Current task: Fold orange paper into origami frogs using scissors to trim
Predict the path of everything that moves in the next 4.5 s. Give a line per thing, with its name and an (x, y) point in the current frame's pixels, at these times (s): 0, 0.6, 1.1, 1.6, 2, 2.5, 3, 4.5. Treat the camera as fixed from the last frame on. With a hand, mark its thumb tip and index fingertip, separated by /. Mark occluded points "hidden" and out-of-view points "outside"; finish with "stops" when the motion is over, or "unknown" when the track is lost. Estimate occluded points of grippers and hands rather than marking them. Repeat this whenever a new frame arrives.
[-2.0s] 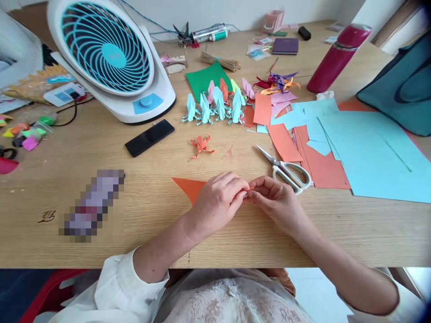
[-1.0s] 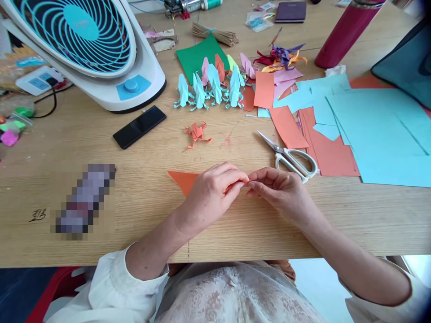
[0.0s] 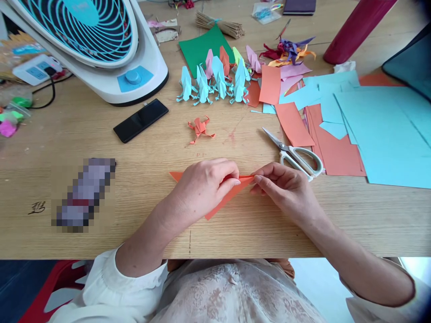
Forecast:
orange folded paper triangle: (226, 199) (223, 205) (226, 206) (226, 206) (227, 206) (231, 207) (229, 207) (224, 206)
left hand: (235, 181)/(236, 185) (236, 179)/(243, 185) (238, 182)/(246, 187) (236, 182)/(245, 187) (235, 183)/(243, 188) (237, 186)/(244, 190) (234, 187)/(233, 194) (214, 188)/(208, 195)
right hand: (253, 176)/(254, 181) (252, 179)/(253, 180) (251, 182)/(255, 184) (258, 174)/(254, 185) (251, 181)/(254, 182) (252, 183)/(256, 186) (256, 187)/(259, 193) (257, 205)/(240, 193)

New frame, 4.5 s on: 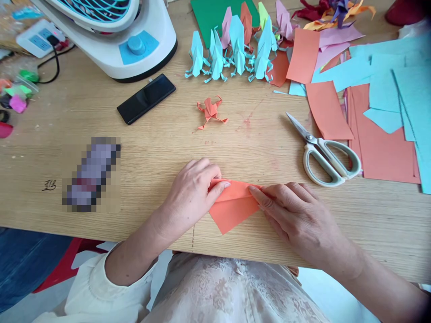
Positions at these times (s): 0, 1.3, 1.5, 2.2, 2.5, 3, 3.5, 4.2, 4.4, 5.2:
orange folded paper triangle: (232, 203) (229, 203) (229, 203) (233, 192) stops
left hand: (223, 181)/(215, 188) (216, 178)/(217, 182) (217, 178)/(218, 182) (238, 222)/(243, 196) (240, 224)/(244, 196) (241, 229)/(246, 198) (242, 229)/(250, 198) (243, 229)/(248, 198) (243, 228)/(248, 197) (246, 234)/(248, 197)
right hand: (270, 206)/(252, 190) (267, 203)/(250, 186) (265, 203)/(249, 186) (261, 203)/(249, 189) (261, 203)/(248, 188) (268, 208)/(255, 192) (276, 214)/(265, 196) (277, 218)/(280, 192) (275, 220)/(286, 186) (267, 218)/(248, 197)

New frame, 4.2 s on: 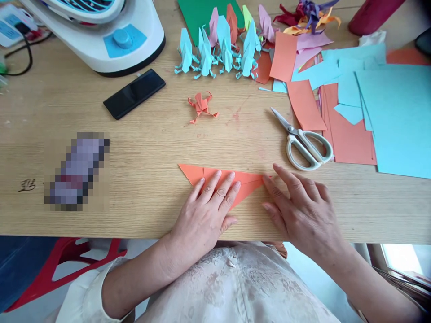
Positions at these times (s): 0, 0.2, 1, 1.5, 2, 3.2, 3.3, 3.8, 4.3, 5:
orange folded paper triangle: (224, 180) (225, 180) (224, 181) (225, 180) (224, 189) (220, 186) (218, 187) (215, 194) (210, 204) (217, 225)
left hand: (235, 215)/(239, 185) (236, 214)/(240, 185) (238, 219)/(239, 185) (238, 226)/(237, 184) (229, 230)/(222, 189) (241, 230)/(230, 186) (238, 231)/(226, 187) (216, 237)/(201, 198) (208, 243)/(195, 198) (205, 242)/(211, 216)
right hand: (266, 201)/(268, 178) (264, 203)/(272, 171) (257, 202)/(239, 183) (253, 202)/(242, 183) (257, 203)/(244, 182) (250, 212)/(240, 188) (251, 212)/(240, 188) (253, 218)/(242, 193) (257, 239)/(243, 227) (268, 272)/(251, 267)

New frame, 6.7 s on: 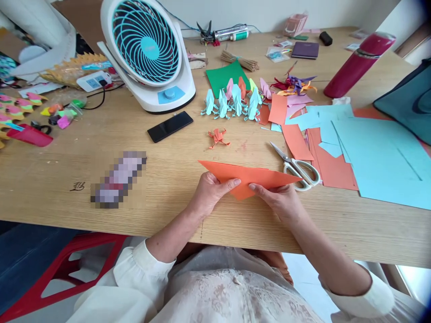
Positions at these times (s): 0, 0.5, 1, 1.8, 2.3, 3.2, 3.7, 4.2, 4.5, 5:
orange folded paper triangle: (245, 179) (245, 177) (253, 179) (243, 170) (246, 170) (245, 172) (242, 179) stops
left hand: (243, 179)/(240, 172) (225, 169)/(223, 166) (205, 177)/(202, 176) (246, 172)/(243, 168) (237, 168)/(233, 163) (237, 169)/(235, 168) (239, 169)/(234, 167) (240, 168)/(236, 170) (234, 168)/(236, 170) (240, 168)/(235, 168)
right hand: (249, 187)/(251, 177) (256, 182)/(259, 187) (267, 178)/(263, 183) (252, 172)/(254, 174) (251, 171)/(252, 175) (253, 170)/(253, 167) (254, 171)/(249, 166) (255, 174)/(245, 171) (256, 176)/(242, 175) (256, 173)/(245, 164)

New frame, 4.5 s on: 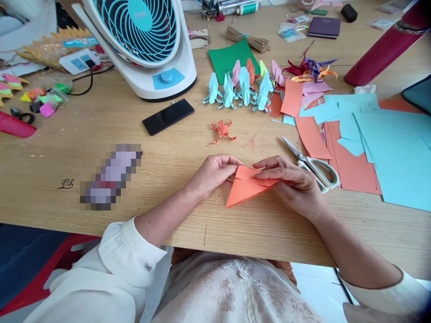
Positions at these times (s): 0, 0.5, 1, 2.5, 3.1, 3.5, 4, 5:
orange folded paper triangle: (248, 184) (250, 184) (245, 156) (256, 158) (249, 154) (251, 150) (254, 152) (253, 155)
left hand: (242, 168)/(245, 170) (251, 168)/(243, 167) (236, 148)/(229, 147) (257, 168)/(247, 168) (254, 165)/(238, 175) (255, 166)/(240, 174) (259, 176)/(243, 181) (247, 158)/(237, 166)
right hand: (269, 179)/(254, 178) (269, 175)/(257, 164) (256, 172)/(250, 180) (249, 183)/(254, 193) (249, 180)/(252, 191) (246, 185)/(253, 191) (245, 184)/(253, 191) (244, 188)/(256, 196)

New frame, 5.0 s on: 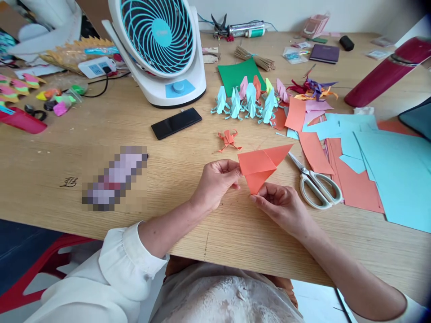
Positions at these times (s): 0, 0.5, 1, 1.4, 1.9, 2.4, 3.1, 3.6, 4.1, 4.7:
orange folded paper triangle: (260, 166) (276, 178) (288, 188) (294, 194) (292, 195) (282, 185) (268, 165) (265, 167) (259, 170) (257, 167)
left hand: (255, 168)/(243, 175) (264, 183)/(259, 186) (270, 183)/(272, 186) (277, 188)/(279, 195) (275, 187)/(274, 191) (270, 173)/(258, 178) (252, 165)/(242, 167) (255, 168)/(245, 170) (258, 180)/(246, 180) (256, 173)/(240, 177)
right hand: (249, 198)/(261, 207) (256, 198)/(258, 193) (261, 199)/(265, 194) (256, 204)/(262, 205) (255, 200)/(265, 204) (257, 196)/(258, 195) (273, 183)/(269, 194) (267, 184)/(270, 195) (266, 189)/(272, 199) (282, 172)/(271, 193)

